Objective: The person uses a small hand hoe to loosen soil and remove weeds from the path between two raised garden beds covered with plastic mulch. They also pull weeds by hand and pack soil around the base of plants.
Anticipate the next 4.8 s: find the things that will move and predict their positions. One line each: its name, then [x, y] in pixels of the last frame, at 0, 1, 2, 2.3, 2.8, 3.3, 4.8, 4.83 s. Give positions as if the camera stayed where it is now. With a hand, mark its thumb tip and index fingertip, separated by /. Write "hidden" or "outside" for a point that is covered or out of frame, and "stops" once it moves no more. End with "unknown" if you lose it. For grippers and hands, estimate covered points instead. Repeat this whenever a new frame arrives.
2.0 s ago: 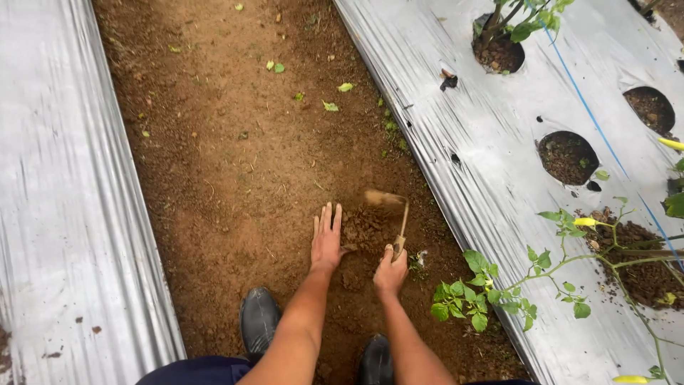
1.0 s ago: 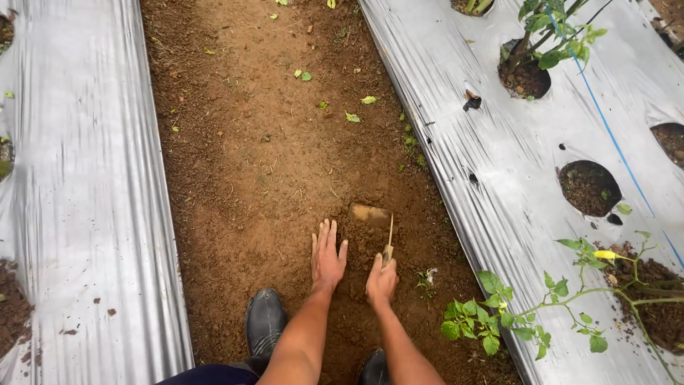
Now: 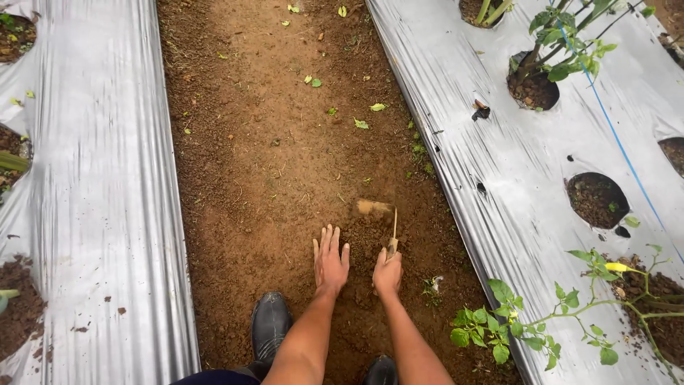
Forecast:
small hand hoe with wooden handle: [394, 226] [391, 215] [391, 210] [385, 224] [392, 224] [391, 232] [391, 248] [391, 245]
left hand: [345, 244]/[338, 227] [353, 260]/[342, 245] [325, 234]/[319, 230] [322, 242]/[316, 245] [341, 244]/[330, 228] [347, 245]/[337, 228] [321, 234]/[318, 224] [323, 235]/[320, 224]
right hand: [387, 249]/[387, 256] [384, 240]/[381, 249] [383, 240]/[378, 248] [376, 251]/[376, 262] [382, 251]/[380, 261] [382, 253]/[381, 263] [398, 272]/[394, 284] [398, 268]/[394, 279]

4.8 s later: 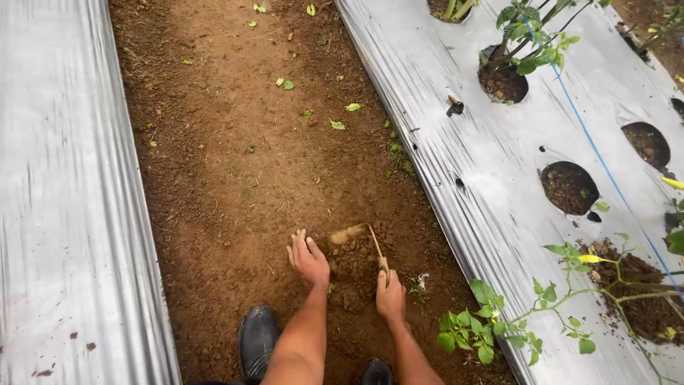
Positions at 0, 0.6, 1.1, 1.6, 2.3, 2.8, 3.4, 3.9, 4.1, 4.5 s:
small hand hoe with wooden handle: [376, 244] [381, 247] [397, 252] [352, 191] [331, 201] stops
handful of brown soil: hidden hidden hidden hidden [366, 256] [359, 258] [479, 214] [589, 213] [588, 206] [602, 197]
left hand: [307, 240]/[303, 230] [324, 238]/[320, 227] [325, 242]/[321, 231] [334, 255]/[325, 242] [358, 236]/[356, 224] [359, 240]/[365, 226] [478, 190]/[482, 180] [597, 179]/[603, 171] [598, 175]/[605, 168] [614, 159]/[610, 163]
right hand: [385, 268]/[382, 280] [370, 276]/[371, 282] [380, 274]/[377, 279] [360, 194]/[347, 194] [388, 249]/[389, 235] [372, 249]/[359, 240] [509, 210]/[502, 203] [624, 215]/[615, 202] [629, 211]/[617, 199] [669, 193]/[632, 187]

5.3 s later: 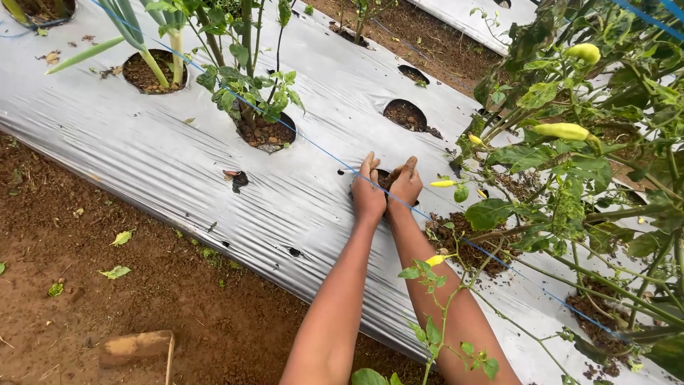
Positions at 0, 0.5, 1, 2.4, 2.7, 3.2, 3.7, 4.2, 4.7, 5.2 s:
handful of brown soil: hidden hidden hidden hidden hidden outside outside [378, 208] [379, 184] [372, 185]
left hand: [373, 170]/[373, 154] [374, 171]/[391, 151] [375, 179]/[381, 162] outside outside outside outside/[228, 380] [350, 187]/[366, 186] [370, 188]/[379, 166] [360, 207]/[368, 199]
right hand: [415, 158]/[396, 171] [387, 165]/[385, 159] [363, 219]/[369, 196] outside/[187, 348] outside outside outside/[271, 354] [398, 194]/[403, 195] [390, 178]/[385, 167] [372, 200]/[373, 179]

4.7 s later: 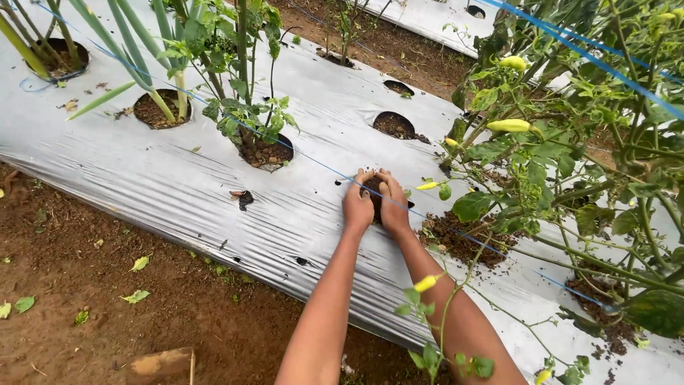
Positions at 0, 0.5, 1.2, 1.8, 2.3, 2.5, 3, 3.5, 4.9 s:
small hand hoe with wooden handle: [177, 366] [177, 366] [177, 366] [177, 366] [177, 366] [177, 366] outside [163, 379] outside
left hand: [365, 193]/[372, 171] [357, 211]/[364, 203] [361, 212]/[361, 206] [363, 210]/[361, 208] [293, 255]/[286, 246] [207, 298]/[217, 277] outside/[72, 378] [84, 382]/[97, 379] outside
right hand: [382, 181]/[377, 172] [368, 204]/[366, 185] [365, 222]/[372, 200] [368, 209]/[363, 185] [333, 299]/[325, 296] [237, 382]/[233, 383] outside outside outside

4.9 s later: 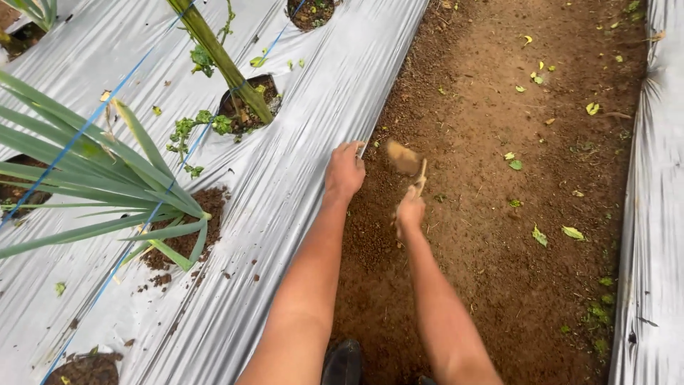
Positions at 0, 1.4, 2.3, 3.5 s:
small hand hoe with wooden handle: [417, 174] [415, 165] [400, 221] [422, 179]
left hand: [360, 162]/[364, 147] [362, 156]/[365, 140] [374, 159]/[379, 145] [377, 165]/[382, 150]
right hand: [411, 189]/[402, 198] [415, 176]/[405, 183] [396, 252]/[391, 265] [422, 195]/[408, 199]

